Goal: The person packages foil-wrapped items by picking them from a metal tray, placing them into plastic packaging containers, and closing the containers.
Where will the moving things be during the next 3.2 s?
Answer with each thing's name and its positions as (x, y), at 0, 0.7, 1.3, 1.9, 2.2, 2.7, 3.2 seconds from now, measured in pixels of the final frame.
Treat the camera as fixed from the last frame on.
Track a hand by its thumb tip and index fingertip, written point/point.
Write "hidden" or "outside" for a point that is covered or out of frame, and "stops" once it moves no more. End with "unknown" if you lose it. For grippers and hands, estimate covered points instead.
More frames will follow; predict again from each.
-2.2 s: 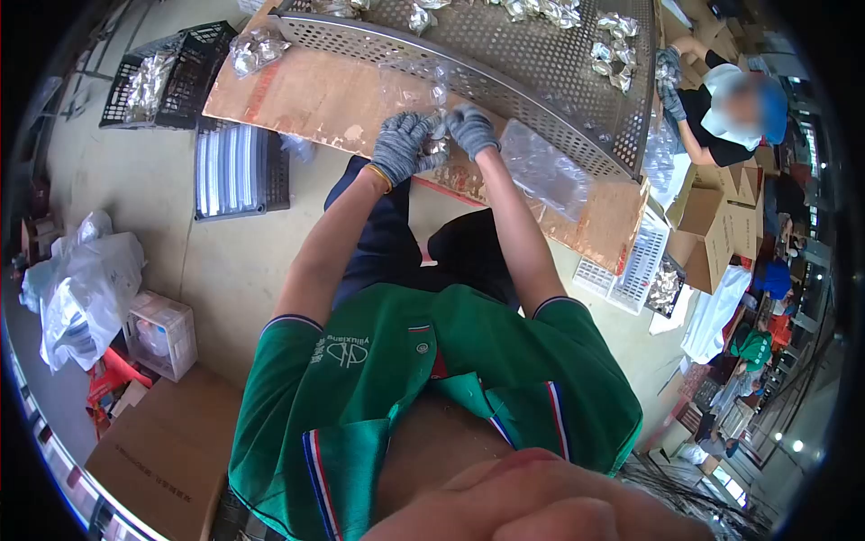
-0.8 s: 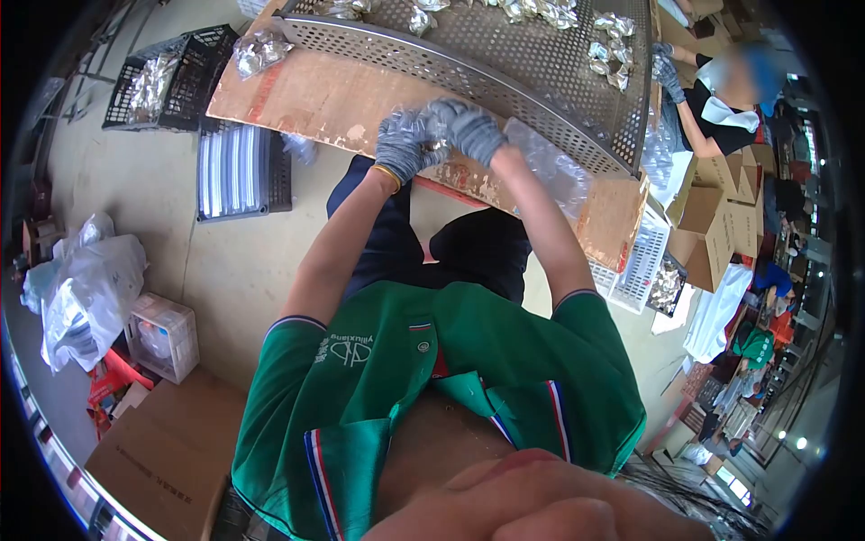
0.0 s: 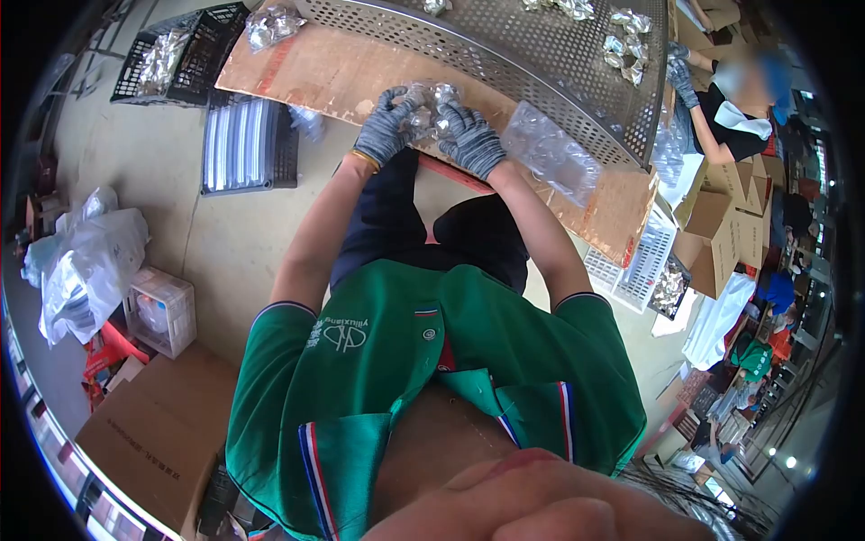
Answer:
clear plastic clamshell container: (426, 112) (430, 102) (432, 98) (439, 92) (435, 93) (434, 92) (428, 94)
left hand: (425, 133)/(424, 98) (422, 143)/(425, 107) (416, 137)/(419, 111) (418, 132)/(419, 109) (417, 132)/(415, 104) (419, 130)/(415, 106) (398, 111)/(393, 102)
right hand: (443, 141)/(443, 110) (439, 130)/(441, 104) (433, 131)/(436, 108) (434, 128)/(437, 110) (430, 122)/(434, 106) (432, 135)/(432, 120) (431, 132)/(431, 123)

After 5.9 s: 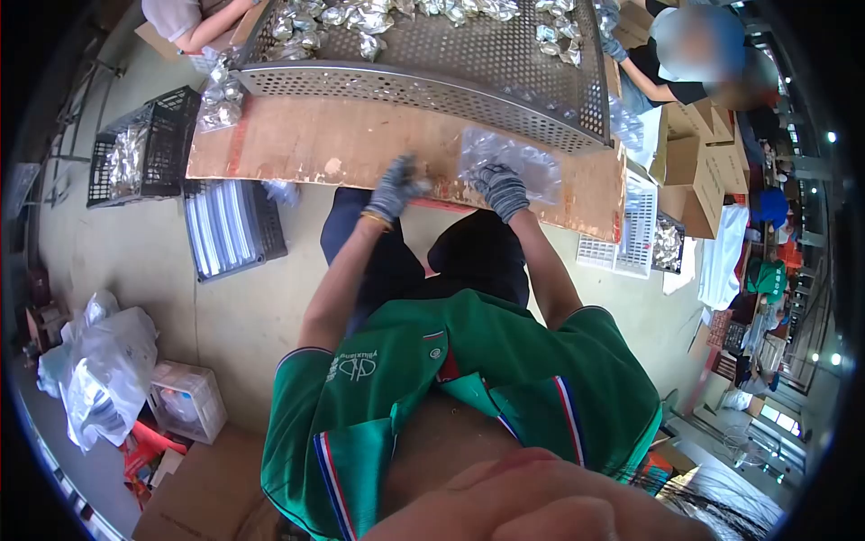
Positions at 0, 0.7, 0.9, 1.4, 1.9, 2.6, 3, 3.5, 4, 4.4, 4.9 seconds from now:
clear plastic clamshell container: (508, 162) (540, 134) (473, 155) (384, 181) (369, 135) (371, 128) (382, 121) (383, 126) (373, 130) (361, 132) (360, 134)
silver foil-wrapped item: hidden hidden hidden hidden (367, 40) (382, 32) (362, 135) (357, 140) (357, 143) (358, 149) (364, 150)
left hand: (409, 168)/(408, 156) (457, 180)/(460, 168) (434, 154)/(444, 145) (370, 191)/(376, 176) (350, 145)/(346, 130) (354, 143)/(352, 139) (358, 143)/(353, 138) (366, 162)/(342, 144) (364, 172)/(343, 151) (360, 146)/(345, 127) (367, 146)/(363, 134)
right hand: (475, 183)/(477, 174) (532, 158)/(538, 147) (468, 183)/(462, 173) (401, 225)/(386, 226) (369, 43)/(370, 39) (380, 29)/(375, 27) (371, 141)/(363, 122) (361, 147)/(360, 131) (360, 151)/(358, 144) (362, 144)/(357, 127) (362, 28)/(362, 21)

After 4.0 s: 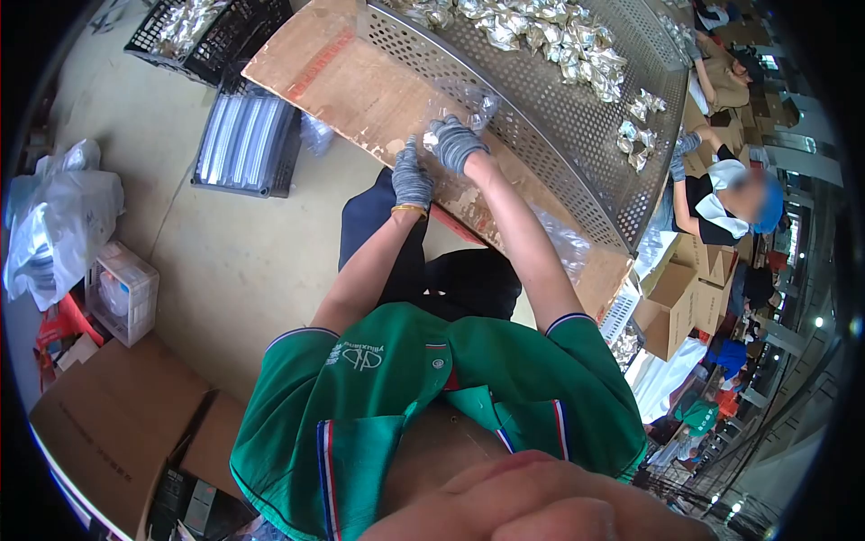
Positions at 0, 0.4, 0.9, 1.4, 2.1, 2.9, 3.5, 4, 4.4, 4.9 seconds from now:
silver foil-wrapped item: (431, 138) (435, 147) (438, 150) (440, 152) (443, 156) (448, 151) (447, 152) (452, 165) hidden hidden
silver foil-wrapped item: hidden hidden hidden (490, 42) (468, 40) (471, 138) (464, 135) (459, 139) (470, 134) hidden
left hand: (421, 168)/(414, 138) (442, 147)/(439, 121) (442, 148)/(445, 134) (457, 154)/(448, 134) (453, 156)/(456, 145) (453, 148)/(455, 130) (454, 147)/(456, 130) (458, 165)/(457, 124) (469, 160)/(484, 140) (464, 158)/(473, 144)
right hand: (431, 147)/(431, 139) (440, 144)/(442, 125) (495, 36)/(497, 29) (499, 36)/(507, 33) (468, 47)/(493, 32) (466, 155)/(484, 136) (455, 147)/(470, 116) (458, 140)/(465, 127) (467, 146)/(468, 129) (478, 29)/(483, 23)

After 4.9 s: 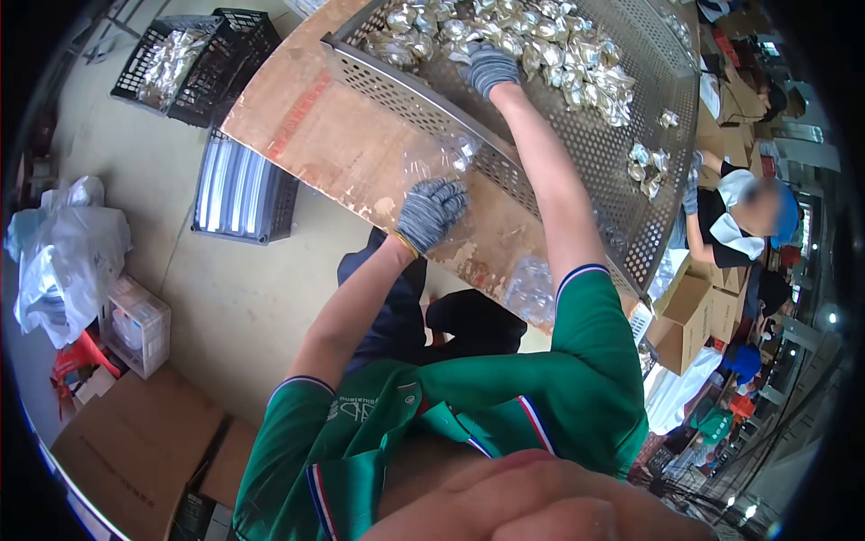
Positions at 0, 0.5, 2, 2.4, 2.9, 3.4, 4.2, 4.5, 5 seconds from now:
clear plastic clamshell container: (438, 187) (438, 185) (435, 183) (432, 183) (432, 186) (428, 187) (430, 189) (424, 183) (416, 186)
silver foil-wrapped item: (464, 54) (463, 88) (449, 225) (451, 223) (450, 223) (457, 218) (463, 224) (455, 226) (454, 229)
left hand: (458, 215)/(466, 199) (458, 213)/(468, 198) (443, 204)/(468, 181) (450, 210)/(469, 185) (452, 204)/(467, 184) (457, 210)/(464, 189) (470, 229)/(462, 193) (458, 226)/(459, 199) (457, 224)/(458, 198)
right hand: (468, 58)/(473, 50) (464, 94)/(472, 72) (436, 243)/(457, 213) (445, 239)/(458, 210) (443, 230)/(464, 209) (446, 224)/(466, 209) (455, 236)/(461, 219) (457, 209)/(455, 195) (417, 61)/(419, 29)

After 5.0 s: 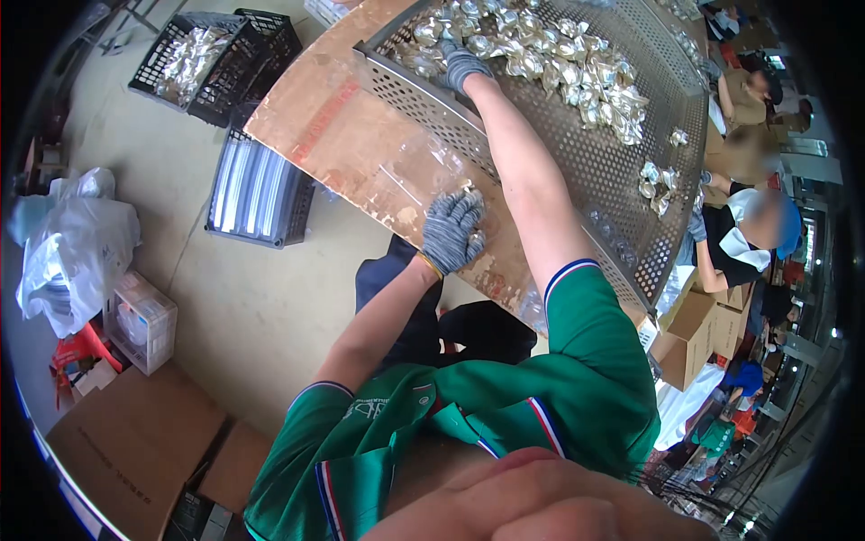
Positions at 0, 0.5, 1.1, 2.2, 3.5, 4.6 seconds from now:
clear plastic clamshell container: (441, 197) (442, 195) (444, 196) (439, 208) (439, 208) (474, 227)
silver foil-wrapped item: (472, 196) (472, 194) (474, 194) (462, 211) (460, 213) hidden
silver foil-wrapped item: (430, 64) (444, 77) (546, 132) (469, 236) (472, 237) hidden
left hand: (479, 236)/(481, 211) (478, 238)/(482, 211) (481, 237)/(483, 209) (467, 250)/(470, 226) (471, 252)/(476, 232) (488, 249)/(494, 221)
right hand: (442, 74)/(444, 42) (457, 87)/(450, 73) (564, 135)/(557, 113) (475, 248)/(475, 229) (473, 244)/(482, 232) (486, 240)/(491, 221)

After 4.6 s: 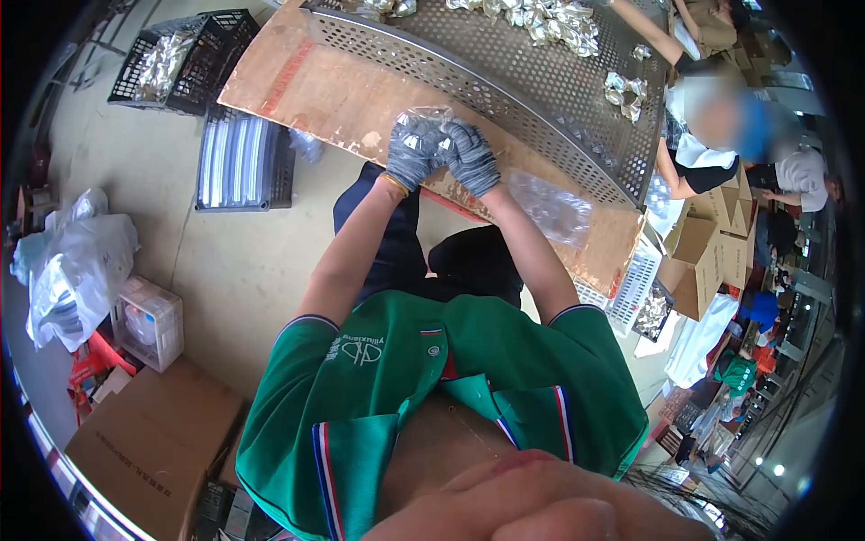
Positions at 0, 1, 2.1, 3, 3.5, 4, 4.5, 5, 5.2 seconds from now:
left hand: (449, 153)/(449, 125) (407, 143)/(397, 135) (423, 137)/(394, 111) (433, 129)/(406, 101) (431, 134)/(411, 99) (431, 138)/(411, 101) (427, 135)/(407, 102) (423, 133)/(395, 106) (425, 134)/(398, 107)
right hand: (446, 145)/(446, 125) (437, 156)/(445, 131) (432, 165)/(433, 147) (450, 166)/(460, 141) (463, 146)/(460, 138) (445, 169)/(455, 151) (425, 162)/(429, 149) (462, 143)/(461, 143) (454, 133)/(453, 137)

